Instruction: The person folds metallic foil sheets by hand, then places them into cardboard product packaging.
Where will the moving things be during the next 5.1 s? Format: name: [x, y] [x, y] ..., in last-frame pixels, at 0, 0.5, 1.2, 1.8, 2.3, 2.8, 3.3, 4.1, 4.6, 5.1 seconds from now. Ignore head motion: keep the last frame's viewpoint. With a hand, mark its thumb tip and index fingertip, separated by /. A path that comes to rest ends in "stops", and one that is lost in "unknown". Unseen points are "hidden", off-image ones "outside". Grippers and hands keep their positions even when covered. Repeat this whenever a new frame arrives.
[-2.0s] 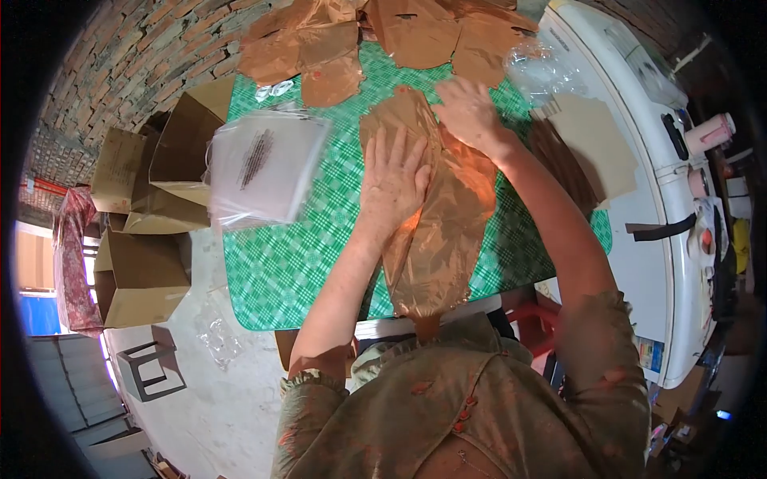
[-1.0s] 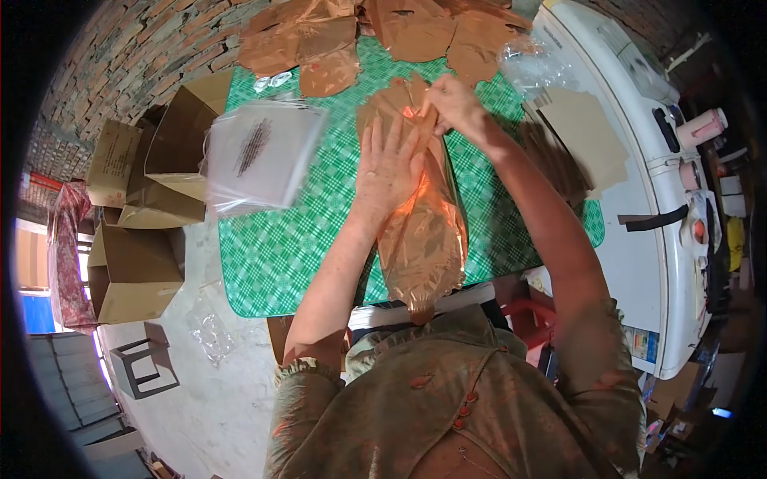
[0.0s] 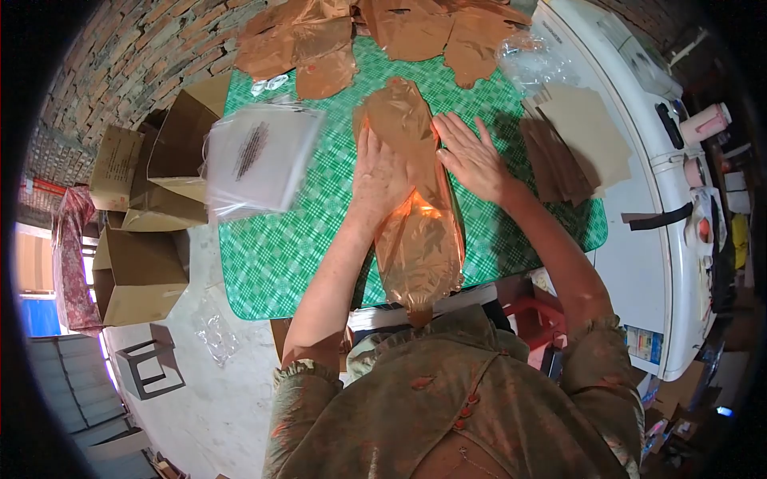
left hand: [417, 161]/[410, 128] [418, 160]/[411, 126] [402, 163]/[397, 126] [392, 148]/[385, 105] [419, 144]/[412, 113] [415, 145]/[408, 115] [412, 143]/[408, 115] [408, 143]/[407, 116] stops
right hand: [440, 154]/[440, 119] [433, 158]/[429, 123] [421, 162]/[416, 128] [421, 166]/[411, 139] [421, 167]/[417, 149] [436, 168]/[427, 135] [449, 186]/[438, 154] [457, 275]/[444, 233] [423, 211]/[420, 160] [405, 149]/[415, 114]

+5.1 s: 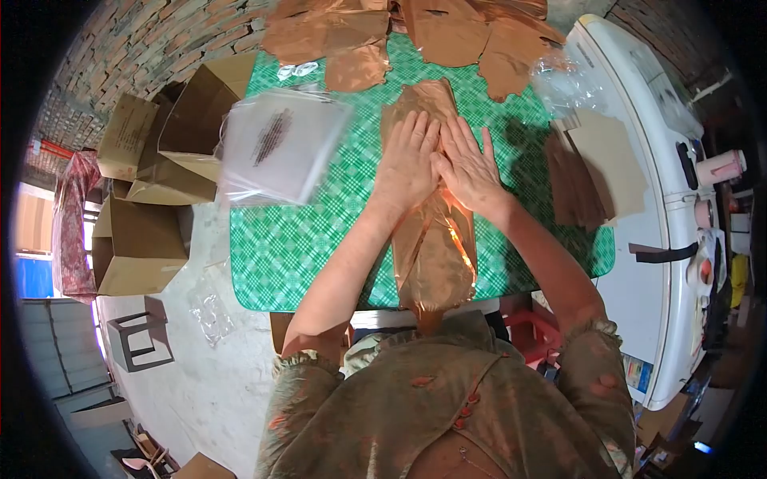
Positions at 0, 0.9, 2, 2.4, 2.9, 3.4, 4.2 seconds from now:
right hand: [432, 157]/[446, 121] [437, 106]/[449, 81] [460, 298]/[438, 260] [423, 277]/[385, 241] [451, 307]/[419, 302] [456, 288]/[449, 276] [459, 271]/[447, 246]

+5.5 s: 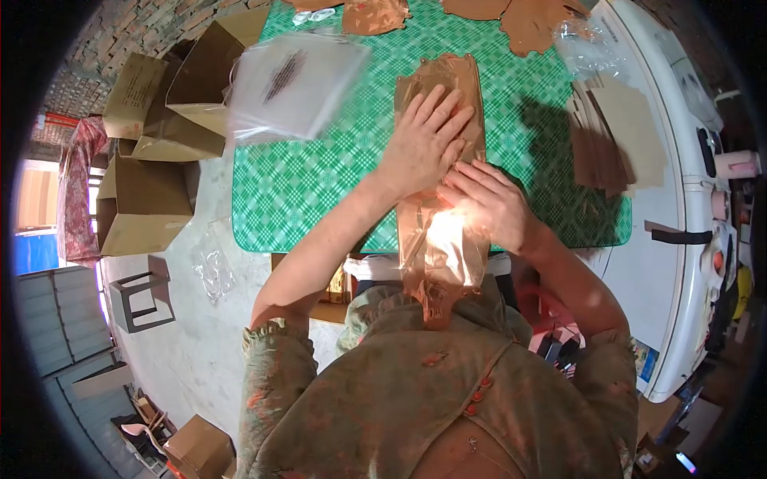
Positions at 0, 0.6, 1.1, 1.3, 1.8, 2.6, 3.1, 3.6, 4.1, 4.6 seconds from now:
copper foil sheet: [441, 182] [440, 188] [443, 176] [450, 154] [439, 98] [438, 109] [439, 109] [441, 108] [443, 106] [449, 105]
left hand: [458, 141]/[470, 108] [372, 224]/[408, 188] [400, 188]/[412, 171] [404, 169]/[408, 157] [407, 140]/[396, 143] [396, 154]/[388, 144] [460, 171]/[462, 122] [461, 169]/[460, 118] [458, 154]/[464, 111] [459, 154]/[463, 110]
right hand: [464, 208]/[445, 190] [463, 210]/[443, 187] [462, 212]/[446, 169] [469, 175]/[451, 146] [477, 123]/[472, 136] [474, 122]/[469, 134] [470, 117]/[470, 134] [481, 138]/[483, 130] [477, 130]/[477, 129] [499, 126]/[492, 103]

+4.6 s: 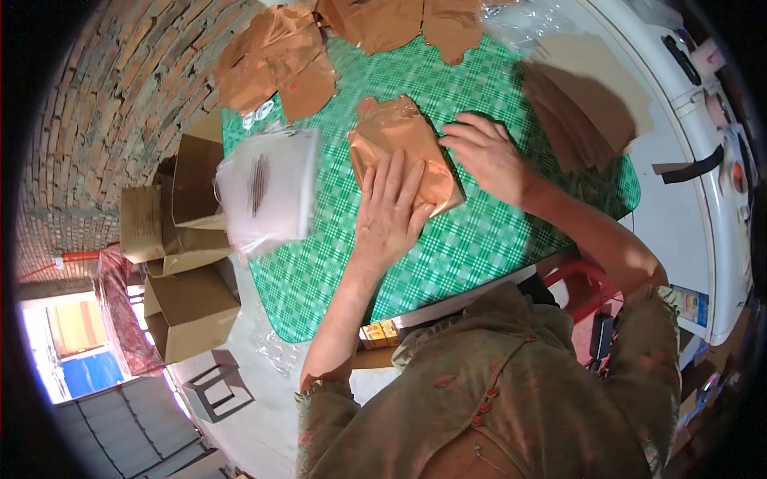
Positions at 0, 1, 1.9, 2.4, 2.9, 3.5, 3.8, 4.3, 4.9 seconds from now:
copper foil sheet: [404, 160] [404, 156] [404, 154] [403, 155] [397, 157] [390, 154] [392, 159] [394, 163] [401, 166]
right hand: [460, 156]/[444, 137] [460, 191]/[436, 174] [454, 195]/[447, 170] [431, 149]/[427, 136] [404, 166]/[392, 140] [402, 168]/[400, 126] [434, 196]/[419, 150] [444, 243]/[433, 183] [380, 134]/[375, 95]

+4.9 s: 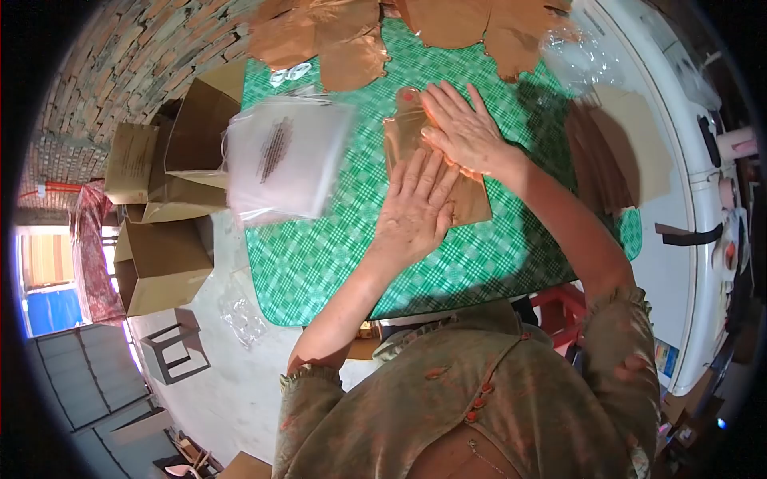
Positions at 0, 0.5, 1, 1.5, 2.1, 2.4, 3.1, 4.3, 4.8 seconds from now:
copper foil sheet: [437, 168] [436, 165] [436, 162] [441, 290] [437, 281] [436, 279] [435, 273] [434, 276] [432, 280]
left hand: [448, 206]/[454, 164] [447, 206]/[452, 167] [449, 207]/[451, 160] [428, 286]/[429, 258] [424, 313]/[440, 289] [416, 340]/[432, 306] [434, 237]/[449, 201] [435, 240]/[451, 203] [412, 298]/[421, 257]
right hand: [424, 130]/[427, 89] [427, 119]/[441, 104] [440, 116]/[441, 114] [486, 308]/[479, 303] [481, 314]/[466, 300] [475, 313]/[461, 294] [467, 314]/[453, 292] [480, 307]/[463, 295] [477, 304]/[463, 294]

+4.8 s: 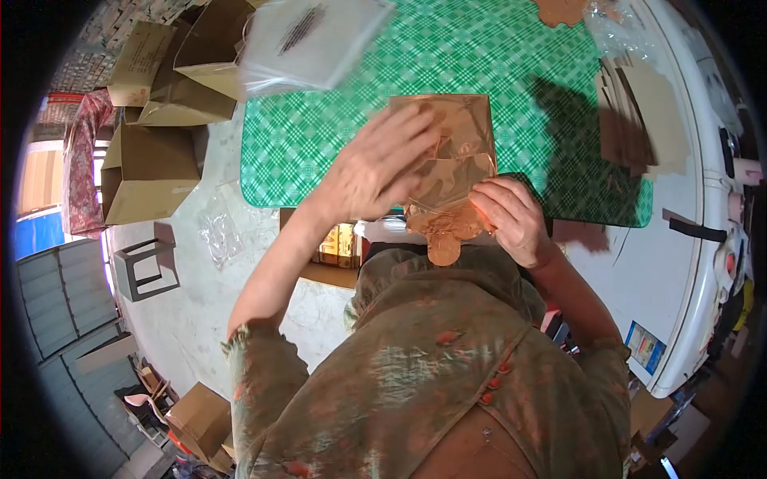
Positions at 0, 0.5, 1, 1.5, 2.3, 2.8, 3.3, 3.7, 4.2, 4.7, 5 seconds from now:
copper foil sheet: [445, 168] [443, 146] [442, 137] stops
left hand: [421, 180]/[440, 134] [409, 214]/[414, 182] [410, 177]/[400, 172] [407, 164]/[399, 167] [465, 207]/[463, 146] [468, 208]/[455, 136] [469, 208]/[463, 140] [468, 208]/[466, 147] [461, 196]/[465, 146] [405, 162]/[393, 112] [399, 174]/[394, 152]
right hand: [486, 213]/[476, 193] [487, 194]/[480, 178] [484, 161]/[492, 158] [483, 151]/[489, 148] [483, 149]/[491, 142] [485, 146]/[497, 130] [497, 167]/[504, 165] [491, 170]/[501, 172] [454, 191]/[470, 131] stops

